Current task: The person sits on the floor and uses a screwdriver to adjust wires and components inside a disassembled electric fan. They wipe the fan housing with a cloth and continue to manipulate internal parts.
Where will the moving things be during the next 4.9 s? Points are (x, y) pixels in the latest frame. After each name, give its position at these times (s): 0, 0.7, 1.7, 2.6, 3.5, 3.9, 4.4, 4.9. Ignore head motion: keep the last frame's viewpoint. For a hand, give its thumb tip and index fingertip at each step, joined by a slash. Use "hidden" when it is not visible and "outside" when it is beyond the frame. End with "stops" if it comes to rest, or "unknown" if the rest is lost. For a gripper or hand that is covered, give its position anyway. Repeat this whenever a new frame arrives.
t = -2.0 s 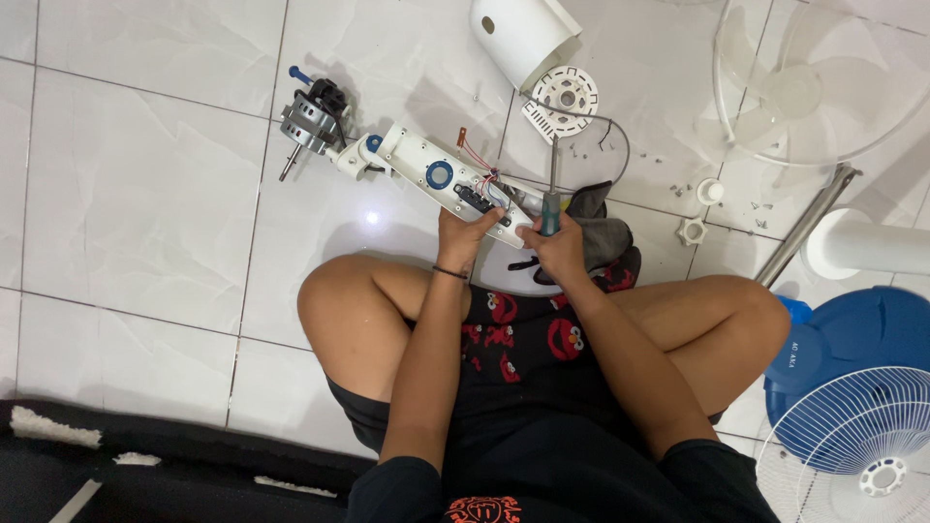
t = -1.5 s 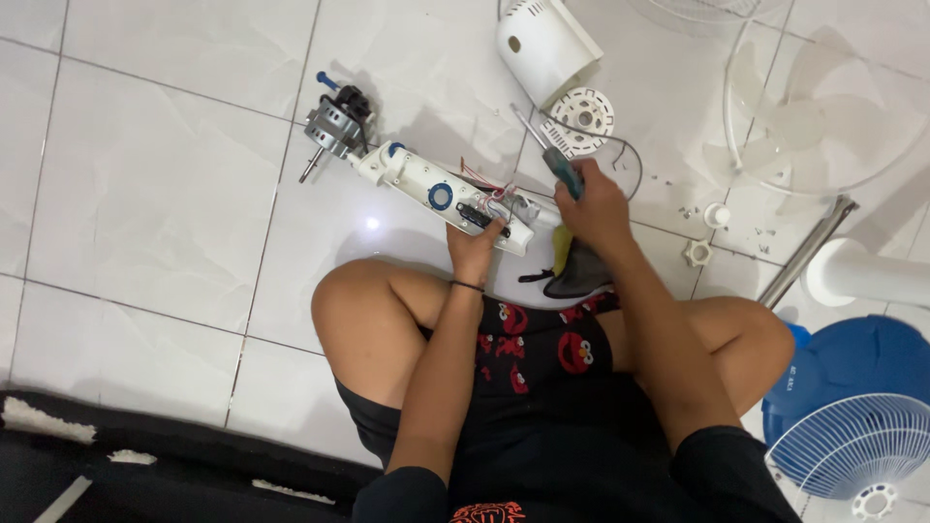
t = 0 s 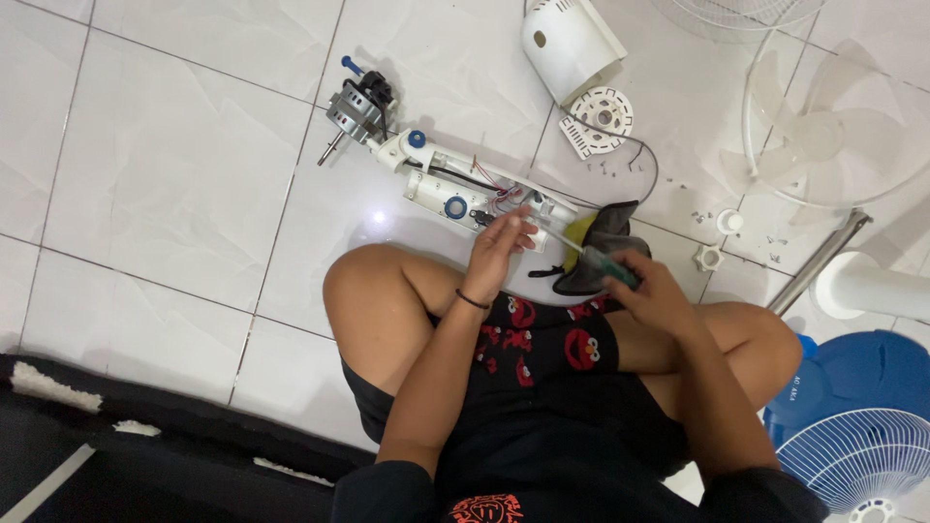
green-handled screwdriver: (586, 254) (585, 271) (584, 269) (600, 259) (600, 254) (598, 255) (572, 260) (565, 256)
white fan switch panel cover: (468, 211) (468, 211) (468, 211) (468, 211) (476, 212) (472, 192) (485, 164) (490, 164)
left hand: (515, 222)/(528, 214) (521, 237)/(525, 230) (524, 235)/(528, 229) (516, 235)/(514, 228) (510, 224)/(473, 222) (500, 215)/(485, 206) (495, 199)/(494, 186) (503, 202)/(494, 182)
right hand: (607, 281)/(607, 266) (605, 299)/(605, 281) (604, 297)/(607, 275) (615, 283)/(620, 255) (616, 279)/(620, 252) (613, 282)/(619, 253) (590, 282)/(596, 254) (582, 279)/(587, 252)

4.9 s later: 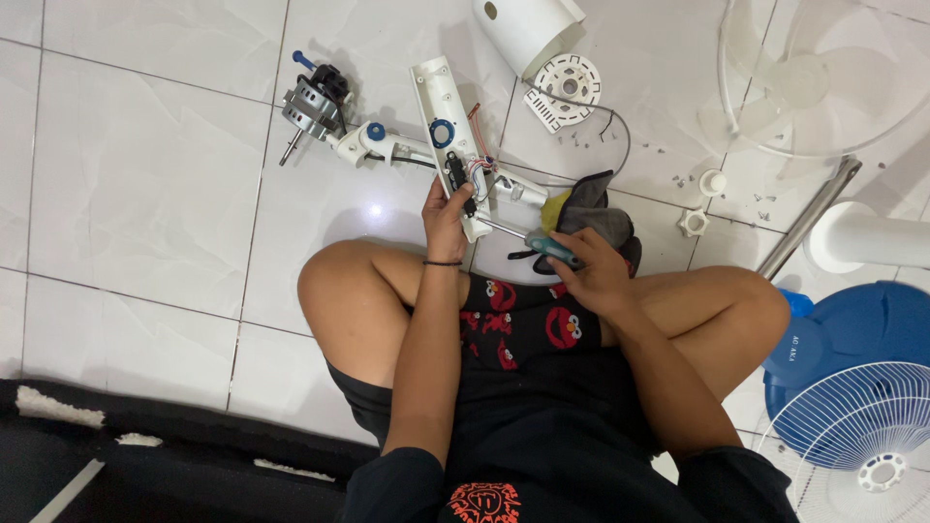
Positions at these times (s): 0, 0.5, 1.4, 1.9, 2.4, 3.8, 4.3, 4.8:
right hand: (550, 260)/(552, 232) (547, 259)/(549, 232) (529, 262)/(548, 232) (532, 260)/(542, 233) (534, 251)/(545, 234) (532, 253)/(539, 230) stops

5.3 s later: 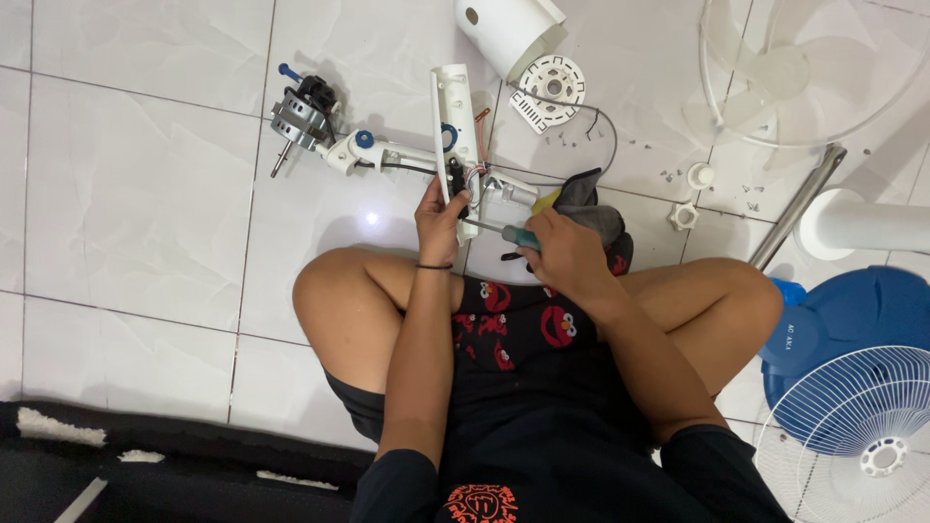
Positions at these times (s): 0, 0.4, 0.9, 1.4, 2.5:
green-handled screwdriver: (509, 232) (508, 234) (511, 234) (543, 235) (579, 239)
white fan switch panel cover: (456, 150) (454, 150) (452, 150) (466, 168) (485, 159)
left hand: (467, 193)/(453, 168) (466, 193)/(452, 168) (465, 193)/(454, 172) (492, 205)/(474, 186) (511, 215)/(456, 170)
right hand: (521, 252)/(529, 229) (522, 253)/(528, 232) (521, 254)/(530, 232) (573, 251)/(564, 230) (511, 224)/(509, 196)

